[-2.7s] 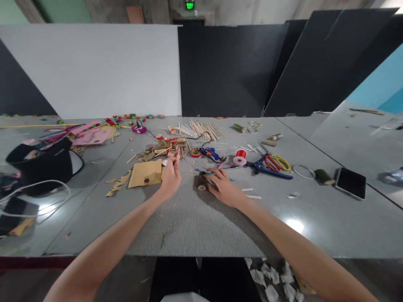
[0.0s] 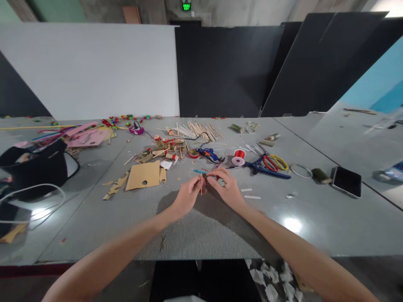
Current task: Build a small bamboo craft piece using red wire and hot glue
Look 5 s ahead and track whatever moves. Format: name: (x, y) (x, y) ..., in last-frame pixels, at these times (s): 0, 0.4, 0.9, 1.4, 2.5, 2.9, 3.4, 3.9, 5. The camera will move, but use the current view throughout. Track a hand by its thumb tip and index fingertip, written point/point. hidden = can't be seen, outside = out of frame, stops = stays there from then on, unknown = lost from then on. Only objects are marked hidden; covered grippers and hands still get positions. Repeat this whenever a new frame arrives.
short green bamboo tube: (204, 185) (204, 186) (204, 186) (204, 186) (204, 186) (204, 184) (205, 184) (215, 183) (199, 189)
thin bamboo stick: hidden hidden hidden hidden hidden (205, 182) (205, 180) (202, 179) (177, 167)
left hand: (203, 180)/(204, 190) (205, 182)/(204, 194) (203, 181)/(204, 191) (203, 181)/(204, 191) (204, 183)/(202, 193) (205, 182)/(204, 193) (205, 182)/(206, 190) (201, 178)/(204, 186) (182, 163)/(184, 169)
right hand: (210, 178)/(207, 178) (208, 181)/(205, 180) (207, 182)/(203, 178) (207, 181)/(203, 178) (207, 182)/(206, 181) (208, 182)/(209, 184) stops

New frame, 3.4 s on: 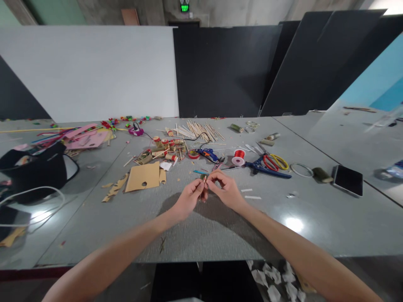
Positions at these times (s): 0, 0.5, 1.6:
short green bamboo tube: (205, 185) (215, 184) (199, 189)
thin bamboo stick: (205, 180) (202, 180) (176, 168)
left hand: (205, 182)/(207, 191) (201, 179)/(204, 187) (182, 164)/(184, 170)

